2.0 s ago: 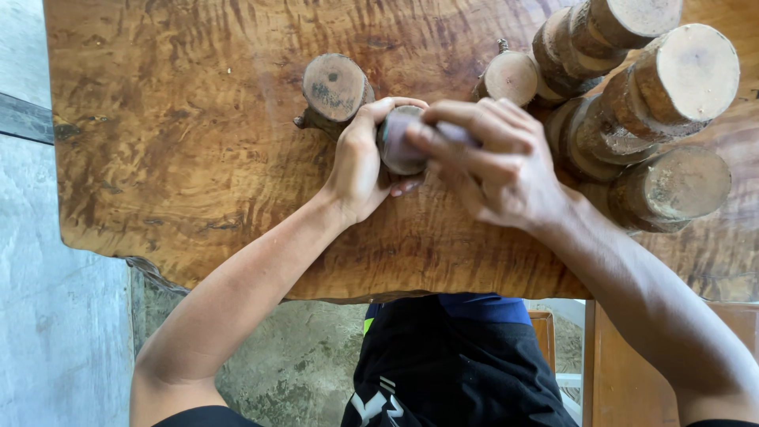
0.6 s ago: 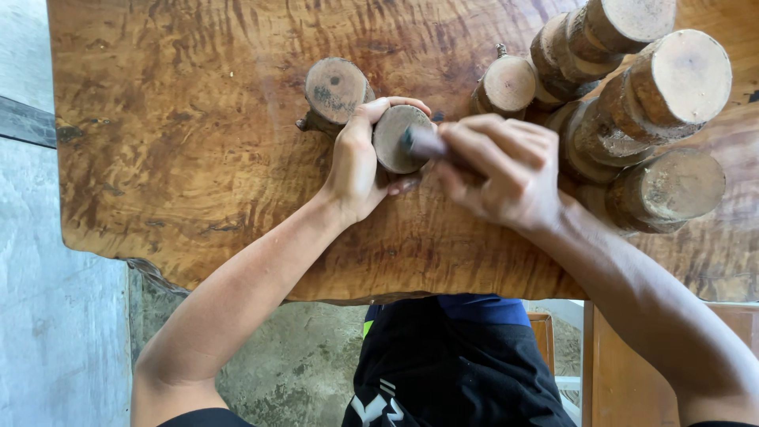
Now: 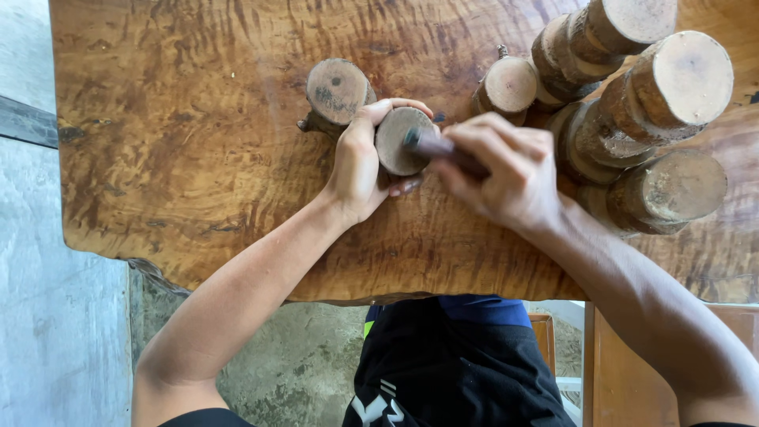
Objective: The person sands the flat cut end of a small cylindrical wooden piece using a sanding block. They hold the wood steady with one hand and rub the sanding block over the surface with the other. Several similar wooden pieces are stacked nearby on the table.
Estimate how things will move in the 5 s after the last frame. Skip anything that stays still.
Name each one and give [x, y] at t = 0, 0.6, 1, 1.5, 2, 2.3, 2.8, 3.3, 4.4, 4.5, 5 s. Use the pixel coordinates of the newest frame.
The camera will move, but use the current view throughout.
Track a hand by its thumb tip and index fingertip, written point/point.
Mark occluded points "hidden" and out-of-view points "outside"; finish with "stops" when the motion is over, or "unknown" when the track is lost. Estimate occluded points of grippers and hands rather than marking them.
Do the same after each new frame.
rolled maroon sandpaper block: [445, 151] [436, 186] [438, 174] [458, 141] [429, 169] [443, 144] [438, 161] [442, 135] [434, 172] [452, 131] [434, 145]
right hand: [439, 155]/[446, 133] [429, 180]/[437, 163] [426, 181]/[438, 162] [442, 150]/[457, 136] [429, 175]/[412, 152] [437, 165]/[416, 142] [442, 161]/[421, 143] [442, 152]/[432, 129] [433, 174]/[424, 162] [448, 149]/[435, 137] [435, 159]/[427, 140]

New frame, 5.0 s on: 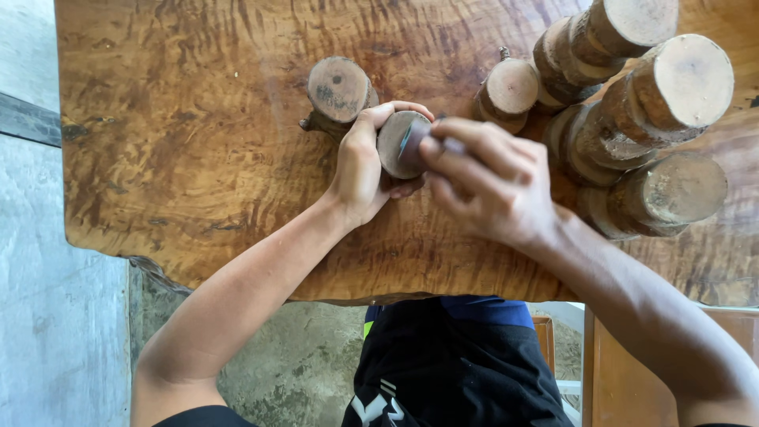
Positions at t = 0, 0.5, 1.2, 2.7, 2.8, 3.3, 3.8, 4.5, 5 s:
rolled maroon sandpaper block: [436, 146] [416, 179] [428, 170] [433, 133] [447, 124] [456, 127] [439, 128] [430, 140] [425, 168]
right hand: [437, 159]/[430, 141] [418, 184]/[406, 166] [435, 172]/[424, 153] [439, 143]/[432, 111] [451, 135]/[445, 104] [444, 135]/[456, 100] [429, 147]/[438, 113] [431, 156]/[436, 125] [426, 174]/[429, 141]

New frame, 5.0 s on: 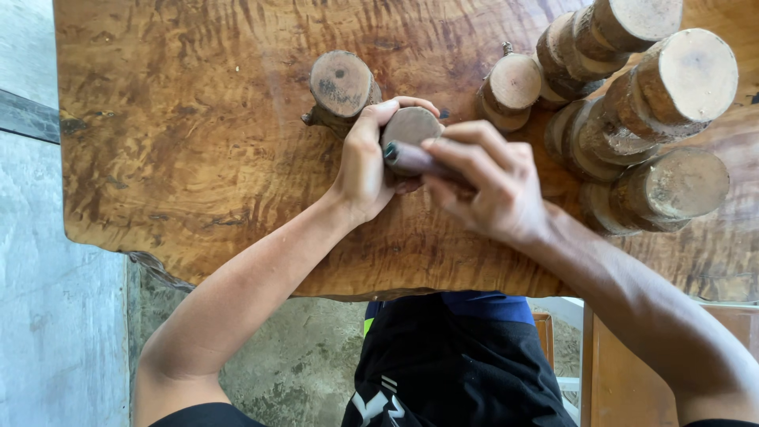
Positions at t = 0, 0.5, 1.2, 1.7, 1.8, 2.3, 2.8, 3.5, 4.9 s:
rolled maroon sandpaper block: [428, 164] [456, 130] [441, 126] [437, 171] [443, 159] [454, 136] [429, 172] [430, 170] [431, 147]
left hand: [395, 103]/[431, 117] [396, 103]/[429, 116] [398, 98]/[426, 123] [392, 101]/[431, 115] [393, 102]/[432, 114] [394, 101]/[428, 112] [391, 98]/[431, 103] stops
right hand: [429, 170]/[432, 136] [451, 136]/[456, 113] [429, 143]/[440, 112] [439, 168]/[439, 143] [444, 163]/[444, 137] [444, 147]/[459, 122] [433, 174]/[438, 149] [430, 171]/[442, 148] [435, 156]/[444, 137]

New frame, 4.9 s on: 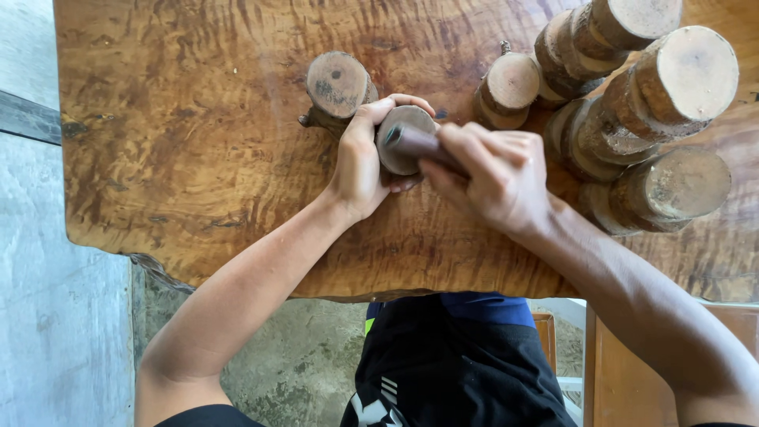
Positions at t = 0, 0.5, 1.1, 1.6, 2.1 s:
small round wooden log piece: [407, 140] [407, 138] [411, 124] [411, 130] [410, 135]
rolled maroon sandpaper block: [427, 147] [476, 103] [481, 103] [435, 155] [447, 119]
left hand: [389, 102]/[430, 107] [389, 96]/[432, 105] [412, 106]/[435, 96] [381, 85]/[433, 101] [391, 94]/[429, 107]
right hand: [431, 156]/[440, 137] [466, 118]/[483, 100] [474, 116]/[493, 98] [439, 160]/[446, 127] [437, 136]/[450, 106]

